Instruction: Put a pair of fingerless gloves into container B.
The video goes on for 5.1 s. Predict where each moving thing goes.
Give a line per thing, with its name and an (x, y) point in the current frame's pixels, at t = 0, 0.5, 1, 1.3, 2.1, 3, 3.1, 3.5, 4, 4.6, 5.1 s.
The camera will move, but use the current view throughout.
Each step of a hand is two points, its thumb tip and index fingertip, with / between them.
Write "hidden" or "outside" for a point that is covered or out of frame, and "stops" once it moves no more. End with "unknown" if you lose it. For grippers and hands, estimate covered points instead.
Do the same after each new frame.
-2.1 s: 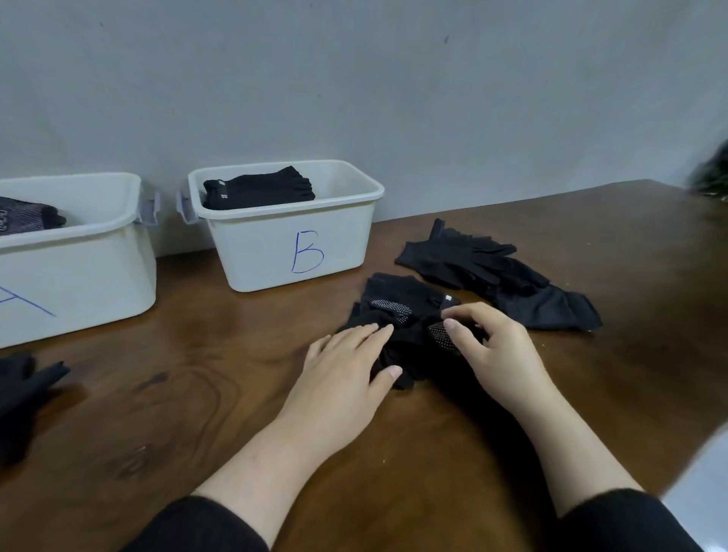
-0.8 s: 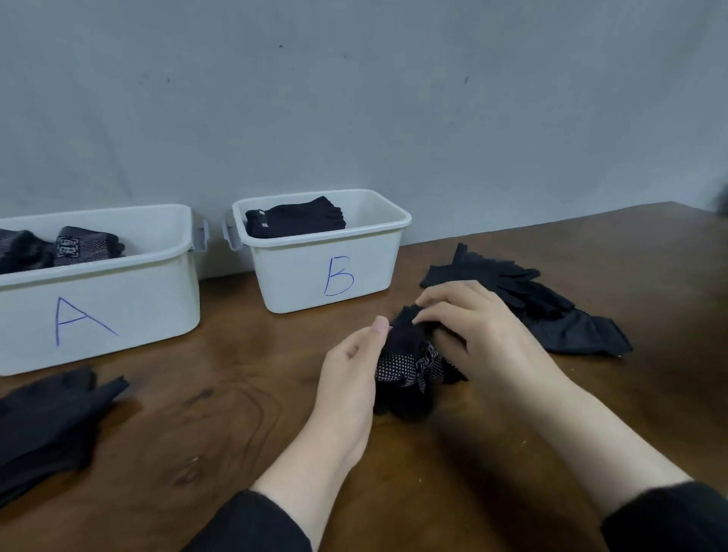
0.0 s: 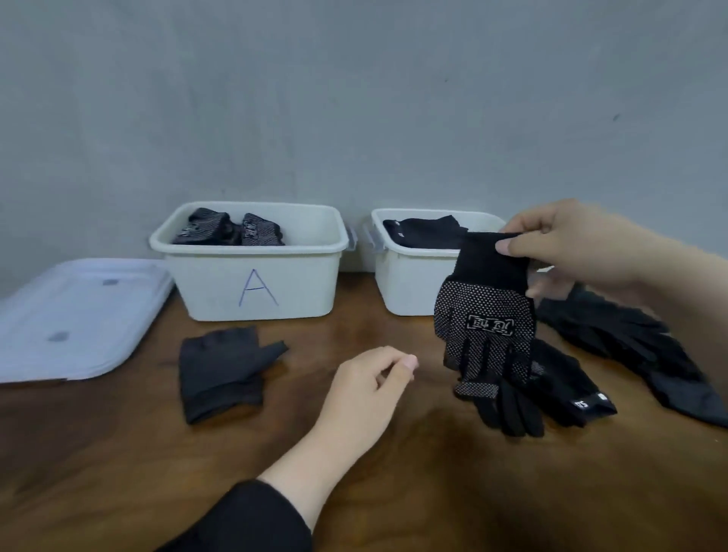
black full-finger glove with dotted palm: (489, 319) (378, 362) (378, 362) (378, 362) (378, 362) (378, 362) (378, 362) (378, 362) (378, 362) (378, 362) hidden
black full-finger glove with dotted palm: (507, 407) (507, 407) (507, 407) (475, 384) (480, 384) (467, 369) (469, 366) (488, 334) (406, 312) (386, 265) (375, 357)
left hand: (409, 357)/(419, 374) (317, 333)/(330, 335) (371, 390)/(375, 379) (419, 400)/(422, 393) (476, 344)/(480, 343) (471, 331)/(473, 294) (467, 333)/(464, 295) (336, 335)/(351, 311) (305, 338)/(323, 323) (308, 337)/(324, 323) (336, 352)/(345, 341)
right hand: (496, 247)/(495, 256) (386, 436)/(376, 402) (397, 405)/(385, 390) (476, 377)/(470, 365) (506, 364)/(496, 343) (503, 330)/(498, 317) (503, 320)/(500, 319) (503, 272)/(490, 255) (458, 262)/(425, 264) (396, 219)/(400, 220) (418, 367)/(415, 356)

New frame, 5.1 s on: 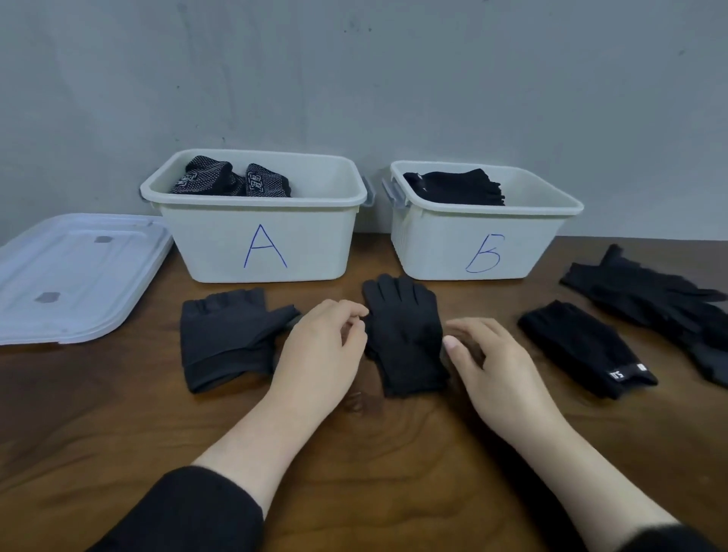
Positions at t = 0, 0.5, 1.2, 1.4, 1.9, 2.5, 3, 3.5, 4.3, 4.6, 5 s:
black fingerless glove with white logo: (585, 348) (585, 348) (576, 325) (541, 291) (491, 330) (502, 345) (502, 345) (502, 345) (502, 345) (502, 345) (502, 337)
black fingerless glove with white logo: (230, 338) (230, 338) (230, 338) (230, 338) (230, 338) (235, 327) (310, 299) (563, 243) (498, 332) (502, 337) (509, 326)
left hand: (358, 318)/(367, 306) (388, 351)/(388, 342) (507, 363)/(511, 337) (501, 342)/(501, 303) (495, 374)/(492, 358) (270, 380)/(256, 350) (314, 308)/(317, 305) (434, 325)/(447, 315) (497, 365)/(503, 336) (494, 363)/(510, 338) (477, 279)/(441, 251)
right hand: (450, 335)/(444, 324) (435, 347)/(427, 324) (622, 325)/(605, 322) (602, 314)/(582, 305) (512, 376)/(502, 371) (339, 378)/(331, 355) (370, 338)/(352, 312) (588, 244)/(569, 231) (543, 337)/(533, 327) (531, 341)/(528, 304) (553, 326)/(520, 276)

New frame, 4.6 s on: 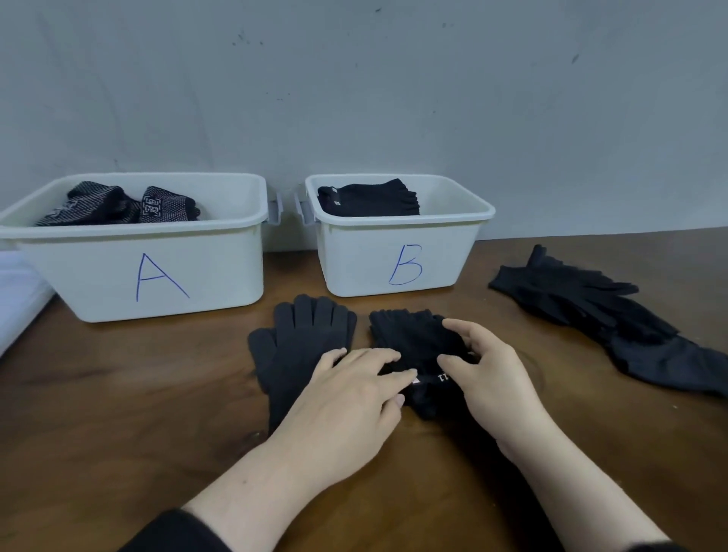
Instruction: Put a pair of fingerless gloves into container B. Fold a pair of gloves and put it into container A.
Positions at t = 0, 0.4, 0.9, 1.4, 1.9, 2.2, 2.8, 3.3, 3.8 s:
black fingerless glove with white logo: (419, 366) (399, 357) (349, 300) (395, 214) (369, 178) (362, 198) (359, 203) (371, 197) (371, 197)
black fingerless glove with white logo: (415, 353) (408, 343) (356, 282) (392, 200) (367, 167) (360, 194) (357, 198) (372, 193) (372, 193)
left hand: (401, 383)/(421, 354) (370, 297)/(343, 267) (324, 255)/(333, 247) (292, 228)/(305, 228) (295, 193)/(303, 194) (323, 224)/(327, 220) (324, 225)/(328, 217) (453, 315)/(468, 304) (476, 343)/(481, 332)
right hand: (446, 354)/(441, 315) (452, 339)/(412, 290) (394, 264)/(404, 252) (440, 177)/(439, 161) (392, 142)/(400, 147) (373, 177)/(374, 166) (364, 179)/(359, 176) (489, 348)/(476, 346) (511, 320)/(504, 308)

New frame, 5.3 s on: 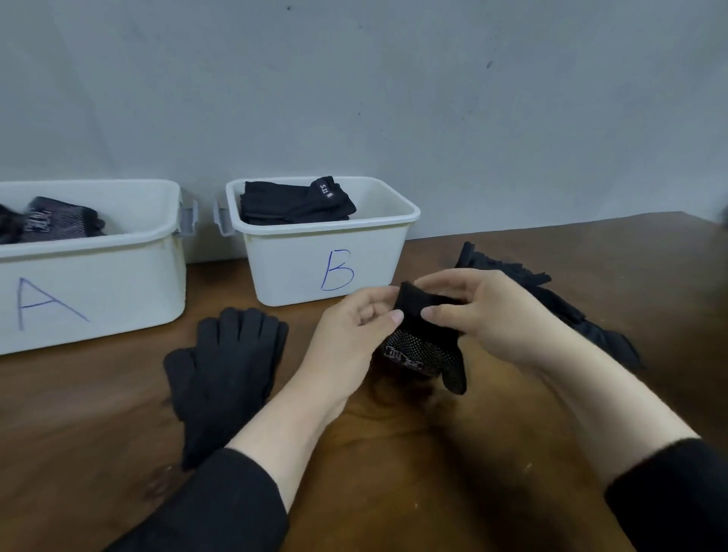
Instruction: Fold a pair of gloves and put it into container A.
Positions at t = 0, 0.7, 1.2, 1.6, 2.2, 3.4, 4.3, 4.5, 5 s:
black full-finger glove with dotted palm: (224, 378) (224, 378) (224, 378) (238, 366) (372, 299) (341, 359) (343, 373) (339, 372) (344, 377)
black full-finger glove with dotted palm: (423, 338) (311, 378) (281, 403) (281, 403) (281, 403) (281, 403) (281, 403) (281, 403) (325, 439)
left hand: (396, 313)/(402, 289) (220, 446)/(230, 416) (221, 434)/(232, 428) (208, 355)/(221, 360) (250, 360)/(266, 359) (333, 393)/(335, 387) (357, 451)/(356, 402) (341, 434)/(346, 418) (330, 416)/(338, 415)
right hand: (422, 309)/(410, 290) (328, 422)/(330, 403) (314, 409)/(309, 401) (309, 384)/(301, 384) (371, 269)/(358, 276) (352, 396)/(358, 362) (379, 421)/(369, 402) (375, 447)/(361, 411) (361, 428)/(364, 422)

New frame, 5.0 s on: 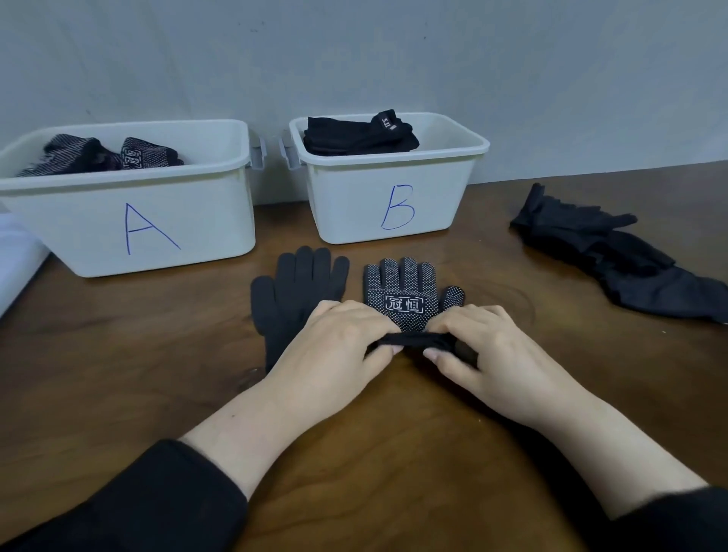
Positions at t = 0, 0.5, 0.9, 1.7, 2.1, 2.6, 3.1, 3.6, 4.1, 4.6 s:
black full-finger glove with dotted palm: (407, 307) (408, 305) (404, 302) (407, 304) (414, 301) (411, 302) (383, 264) (361, 260) (275, 157) (124, 118)
black full-finger glove with dotted palm: (412, 326) (404, 309) (399, 302) (400, 298) (407, 296) (402, 296) (372, 262) (345, 257) (248, 150) (106, 118)
left hand: (397, 336)/(403, 338) (396, 317)/(402, 276) (399, 328)/(407, 289) (380, 289)/(385, 260) (387, 308)/(400, 281) (372, 282)/(384, 270) (348, 237)/(360, 240) (326, 214)/(344, 223) (127, 164)/(145, 185) (14, 164)/(40, 168)
right hand: (427, 347)/(429, 345) (430, 320)/(431, 296) (428, 344)/(416, 307) (428, 286)/(422, 286) (416, 275)/(416, 275) (399, 294)/(399, 290) (378, 251)/(378, 239) (368, 240)/(353, 244) (276, 132)/(265, 142) (122, 104)/(127, 106)

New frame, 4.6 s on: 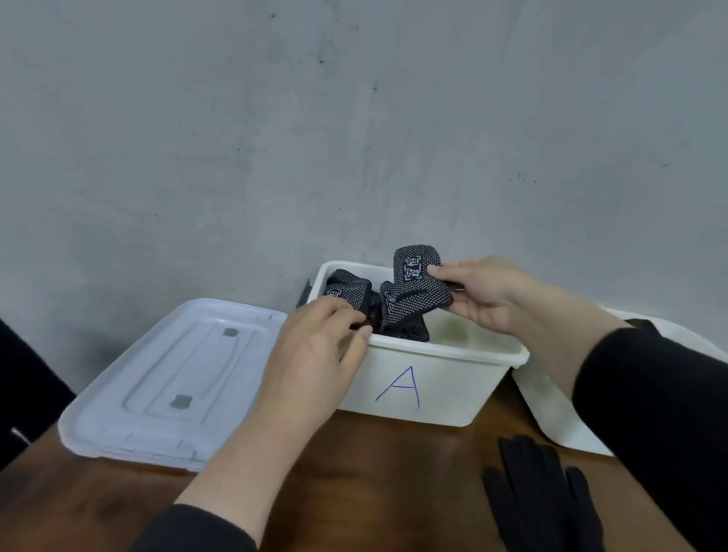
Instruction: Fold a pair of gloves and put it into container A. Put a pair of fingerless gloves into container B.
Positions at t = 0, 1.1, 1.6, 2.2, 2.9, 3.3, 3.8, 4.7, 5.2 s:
black full-finger glove with dotted palm: (416, 282) (398, 308) (391, 300) stops
black full-finger glove with dotted palm: (416, 287) (398, 313) stops
left hand: (363, 325)/(361, 321) (366, 324)/(369, 323) outside/(554, 506) outside outside outside outside outside outside
right hand: (426, 275)/(426, 276) (393, 297)/(393, 274) outside/(572, 546) outside outside outside outside outside outside

